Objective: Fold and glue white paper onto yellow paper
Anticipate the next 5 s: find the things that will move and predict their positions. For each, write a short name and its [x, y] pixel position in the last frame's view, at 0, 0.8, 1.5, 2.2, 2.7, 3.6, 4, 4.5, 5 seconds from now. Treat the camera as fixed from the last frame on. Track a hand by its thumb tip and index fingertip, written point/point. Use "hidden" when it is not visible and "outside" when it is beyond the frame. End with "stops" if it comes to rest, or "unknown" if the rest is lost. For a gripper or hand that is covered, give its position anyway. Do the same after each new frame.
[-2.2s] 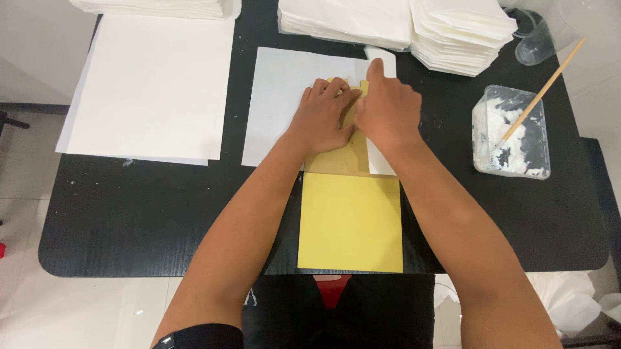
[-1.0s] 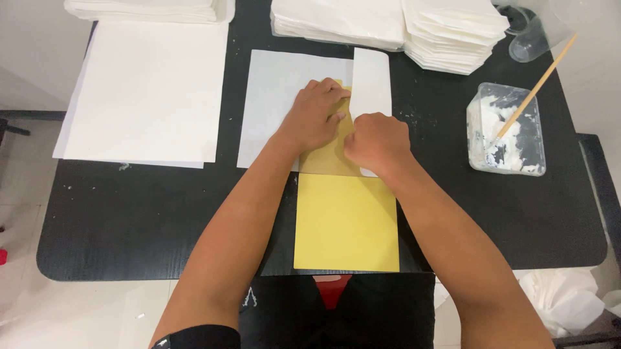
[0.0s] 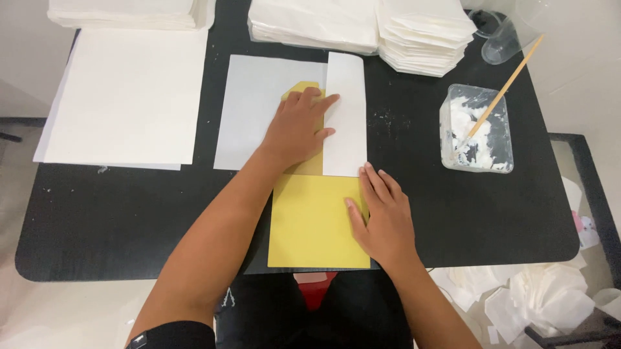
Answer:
white paper sheet: [274, 109] [295, 110] [286, 112] [288, 111] stops
left hand: [333, 129]/[335, 100] [377, 113]/[373, 87] [372, 89]/[366, 69] [372, 125]/[371, 100] [373, 152]/[374, 122] [338, 197]/[346, 174] [273, 130]/[248, 99] [273, 119]/[255, 84] [254, 110]/[246, 109]
right hand: [349, 202]/[361, 172] [352, 200]/[364, 171] [354, 201]/[365, 171] [355, 201]/[366, 171] [354, 200]/[365, 171] [351, 146]/[356, 138] [332, 132]/[337, 106] stops

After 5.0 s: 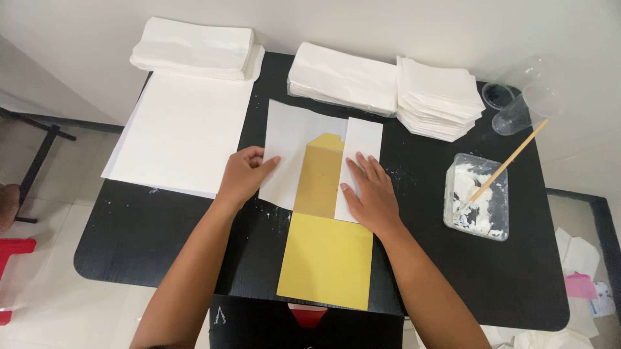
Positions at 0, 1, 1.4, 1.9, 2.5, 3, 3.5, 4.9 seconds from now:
white paper sheet: [309, 161] [340, 167] [343, 160] [343, 163] [343, 161] [345, 162] [347, 164] [363, 177]
yellow paper template: [329, 221] [329, 221] [329, 221] [329, 221] [329, 221] [329, 221] [329, 221] [358, 249]
left hand: [280, 161]/[273, 157] [330, 158]/[326, 168] [342, 169]/[338, 178] [338, 192]/[342, 167] [343, 191]/[344, 163] [338, 190]/[337, 167] [340, 189]/[337, 168] [363, 202]/[363, 171]
right hand: [343, 185]/[348, 162] [356, 185]/[347, 164] [357, 185]/[348, 164] [357, 183]/[355, 157] [355, 184]/[347, 160] [299, 153]/[308, 135] [304, 131]/[313, 114] [398, 317]/[386, 307]

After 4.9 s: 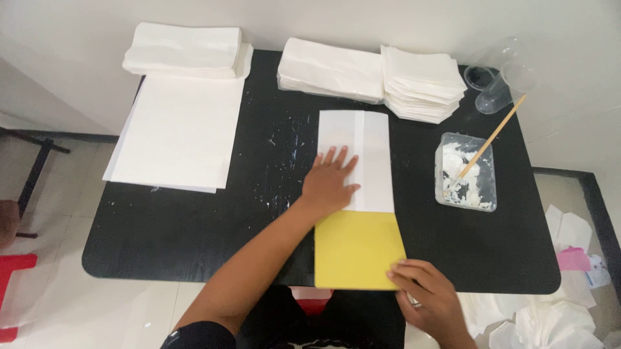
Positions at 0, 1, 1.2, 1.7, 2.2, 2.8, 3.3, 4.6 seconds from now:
white paper sheet: [357, 161] [377, 169] [377, 169] [380, 162] [379, 161] [379, 161] [378, 160] [352, 156]
yellow paper template: [357, 228] [364, 248] [364, 249] [362, 242] [367, 233] stops
left hand: [359, 186]/[357, 157] [358, 140]/[351, 125] [354, 165]/[353, 143] [354, 165]/[350, 143] [357, 209]/[352, 182] [362, 219]/[346, 184] [339, 203]/[337, 162] [389, 205]/[391, 185]
right hand: [400, 288]/[387, 279] [370, 219]/[370, 198] [370, 218]/[370, 197] [367, 212]/[372, 192] [369, 209]/[373, 189] [383, 209]/[390, 191] [379, 208]/[379, 197] [401, 206]/[392, 195]

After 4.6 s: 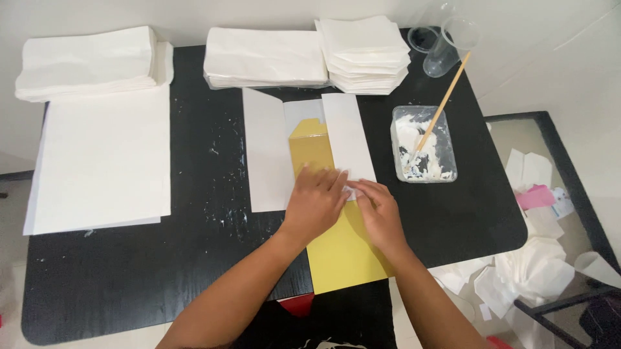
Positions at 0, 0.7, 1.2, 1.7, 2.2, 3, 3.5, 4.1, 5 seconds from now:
wooden glue brush: [441, 108] [441, 108] [441, 108] [443, 107] [516, 102] [507, 97] [519, 105] [522, 110] [308, 111]
left hand: [349, 196]/[346, 173] [348, 203]/[342, 177] [348, 202]/[343, 178] [348, 202]/[343, 178] [347, 201]/[343, 178] [346, 202]/[343, 177] [345, 198]/[340, 182] [336, 193]/[339, 169] [331, 193]/[311, 155]
right hand: [360, 196]/[349, 185] [473, 96]/[473, 100] [447, 102]/[445, 104] [435, 105]/[434, 100] [499, 102]/[491, 102] [493, 102]/[481, 97] [528, 102]/[516, 96] [527, 102]/[519, 98] [280, 129]/[289, 113]

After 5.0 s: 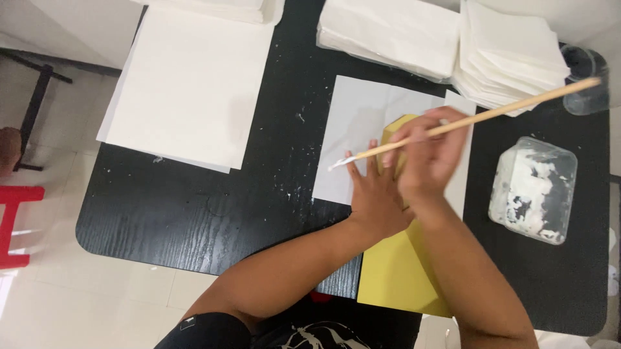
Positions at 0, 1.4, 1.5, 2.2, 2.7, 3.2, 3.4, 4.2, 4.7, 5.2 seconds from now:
wooden glue brush: [464, 122] [408, 151] [402, 151] [412, 144] [414, 146] [417, 150] [413, 146] [376, 81] [371, 81] [399, 73]
left hand: [414, 207]/[405, 158] [401, 187]/[385, 156] [364, 170]/[365, 173] [347, 172]/[349, 169] [356, 173]/[356, 162] [378, 177]/[373, 155] [393, 179]/[387, 153] [411, 205]/[400, 163] [400, 206]/[398, 162] [401, 205]/[398, 163]
right hand: [421, 132]/[433, 114] [372, 158]/[377, 145] [374, 157]/[378, 143] [378, 156]/[379, 130] [376, 153]/[380, 128] [379, 156]/[390, 127] [374, 151]/[382, 124] [354, 99]/[361, 95] [348, 97]/[358, 92] [361, 92]/[371, 86]

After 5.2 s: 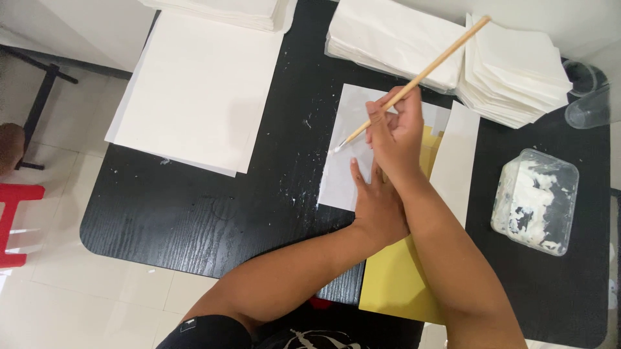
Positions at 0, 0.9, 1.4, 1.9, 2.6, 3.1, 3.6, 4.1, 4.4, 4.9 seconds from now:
wooden glue brush: [409, 86] [413, 99] [408, 100] [409, 100] [432, 96] [428, 97] [421, 97] [420, 96] [420, 98] [382, 115]
left hand: [407, 215]/[404, 174] [418, 213]/[406, 173] [416, 215]/[406, 172] [417, 213]/[408, 173] [423, 212]/[411, 170] [422, 211]/[410, 170] [422, 212]/[410, 170] [420, 212]/[410, 170] [419, 213]/[409, 170] [415, 215]/[400, 174]
right hand: [371, 103]/[382, 98] [379, 113]/[375, 109] [376, 116]/[373, 111] [377, 113]/[375, 107] [393, 111]/[398, 93] [388, 112]/[393, 98] [385, 115]/[390, 101] [385, 113]/[388, 102] [384, 119]/[387, 106] [356, 141]/[354, 130]

